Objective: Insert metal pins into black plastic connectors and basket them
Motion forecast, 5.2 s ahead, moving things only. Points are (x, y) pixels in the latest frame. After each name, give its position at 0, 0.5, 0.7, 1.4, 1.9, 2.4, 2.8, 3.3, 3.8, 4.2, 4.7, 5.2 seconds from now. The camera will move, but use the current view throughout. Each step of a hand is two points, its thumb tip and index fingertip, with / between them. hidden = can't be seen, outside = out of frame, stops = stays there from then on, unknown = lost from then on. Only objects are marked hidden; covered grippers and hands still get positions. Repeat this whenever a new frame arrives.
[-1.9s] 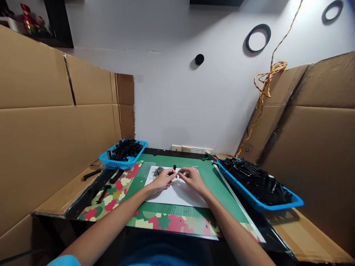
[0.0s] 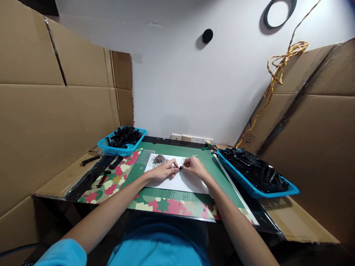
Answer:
black plastic connector: (180, 168) (180, 168) (180, 168) (179, 168) (179, 168) (180, 167) (180, 167) (179, 167) (181, 167) (169, 151) (158, 143) (160, 146)
left hand: (181, 169)/(177, 168) (180, 169)/(177, 169) (180, 168)/(177, 169) (180, 168)/(177, 169) (180, 169)/(177, 169) (179, 168)/(176, 168) (179, 169)/(176, 169) (179, 169)/(176, 169) (179, 170)/(178, 169) (169, 158)/(169, 148) (161, 148)/(161, 143) (163, 151)/(164, 146)
right hand: (185, 167)/(185, 169) (184, 167)/(185, 169) (184, 166)/(185, 169) (184, 166)/(185, 170) (186, 160)/(185, 163) (182, 156)/(184, 160) (182, 157)/(184, 160) (182, 158)/(184, 161) (185, 154)/(186, 158) (194, 152)/(191, 154) (163, 165)/(165, 165) (166, 165)/(167, 168)

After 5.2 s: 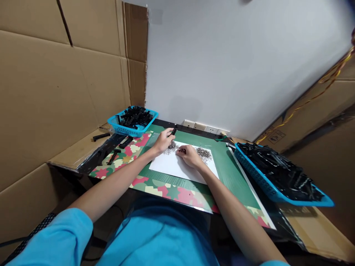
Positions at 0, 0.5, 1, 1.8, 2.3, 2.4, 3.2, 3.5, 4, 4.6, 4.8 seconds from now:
black plastic connector: (174, 131) (175, 132) (181, 139) (181, 138) (183, 140) (183, 140) (185, 142) (185, 141) (183, 147) (184, 149) (186, 151)
small metal pin: hidden (177, 154) (186, 145) (185, 144) (187, 143) (185, 145) (184, 147) (184, 145) hidden hidden hidden
left hand: (176, 137)/(177, 131) (177, 138)/(178, 133) (186, 145)/(185, 139) (188, 144)/(186, 140) (185, 137)/(187, 140) (184, 137)/(188, 141) (184, 136)/(190, 147) (183, 135)/(192, 143) (184, 140)/(188, 141) (184, 151)/(186, 150) (184, 153)/(186, 152)
right hand: (177, 152)/(178, 155) (177, 155)/(178, 156) (186, 144)/(186, 147) (186, 144)/(185, 146) (189, 145)/(187, 145) (188, 147)/(186, 147) (186, 150)/(182, 148) (188, 148)/(183, 147) (188, 148)/(185, 150) (190, 148)/(186, 149) (191, 144)/(187, 146)

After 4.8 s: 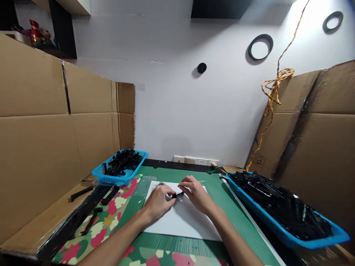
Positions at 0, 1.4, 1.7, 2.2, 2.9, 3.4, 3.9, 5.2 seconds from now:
black plastic connector: (177, 195) (175, 197) (176, 191) (177, 178) hidden hidden hidden hidden
left hand: (175, 198)/(178, 196) (174, 199)/(174, 204) (176, 193)/(178, 191) (175, 185)/(174, 179) (303, 214)/(299, 209) (315, 226)/(307, 218) (191, 167)/(195, 166) (124, 170)/(121, 169)
right hand: (181, 185)/(178, 189) (175, 186)/(180, 197) (183, 180)/(181, 185) (187, 179)/(185, 180) (179, 185)/(179, 187) (180, 186)/(181, 190) (191, 178)/(184, 177) (173, 199)/(170, 200)

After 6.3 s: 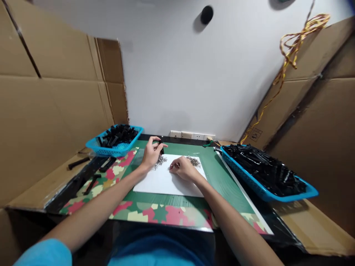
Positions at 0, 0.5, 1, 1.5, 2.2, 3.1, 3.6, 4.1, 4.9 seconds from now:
black plastic connector: (161, 146) (167, 155) (170, 157) (168, 155) (169, 158) (171, 158) (169, 154) (167, 155) (171, 151)
left hand: (164, 142)/(161, 140) (172, 157)/(172, 148) (173, 156)/(176, 152) (170, 153)/(173, 152) (175, 159)/(176, 159) (172, 160)/(176, 160) (168, 158)/(174, 147) (168, 157)/(174, 149) (171, 156)/(173, 158)
right hand: (172, 170)/(171, 169) (174, 156)/(178, 157) (174, 155)/(176, 155) (175, 153)/(178, 154) (173, 157)/(176, 153) (172, 155)/(175, 161) (176, 152)/(177, 156) (176, 153)/(175, 155) (174, 154)/(173, 156)

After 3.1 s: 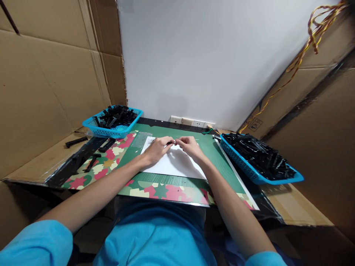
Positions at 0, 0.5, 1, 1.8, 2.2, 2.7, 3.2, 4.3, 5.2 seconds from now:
black plastic connector: (172, 143) (171, 139) (169, 139) (172, 136) (173, 134) (173, 134) (173, 135) (168, 140) (174, 143)
left hand: (173, 144)/(177, 145) (170, 142)/(177, 132) (169, 142)/(176, 134) (173, 140)/(174, 143) (170, 135)/(174, 139) (170, 139)/(172, 129) (170, 140)/(174, 131) (169, 135)/(169, 137) (172, 146)/(173, 144)
right hand: (174, 139)/(176, 146) (178, 137)/(178, 141) (178, 138)/(177, 140) (176, 139)/(175, 141) (176, 141)/(177, 142) (174, 141)/(173, 143) (173, 143)/(172, 145) (173, 142)/(170, 143) (177, 142)/(177, 142)

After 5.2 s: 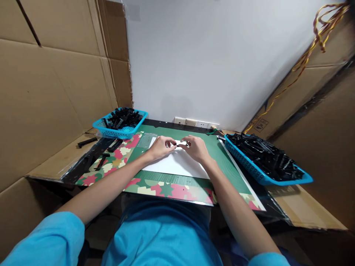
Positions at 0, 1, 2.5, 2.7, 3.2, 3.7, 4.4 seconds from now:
black plastic connector: (179, 143) (177, 151) (176, 151) (176, 151) (177, 152) (177, 151) (179, 141)
left hand: (177, 146)/(177, 145) (176, 153)/(178, 153) (175, 153)/(174, 154) (176, 153)/(175, 154) (176, 154)/(175, 156) (176, 154)/(175, 155) (176, 146)/(176, 143)
right hand: (181, 143)/(181, 142) (178, 141)/(180, 145) (176, 142)/(180, 146) (177, 141)/(181, 145) (176, 142)/(179, 147) (176, 143)/(180, 149) (189, 134)/(188, 138)

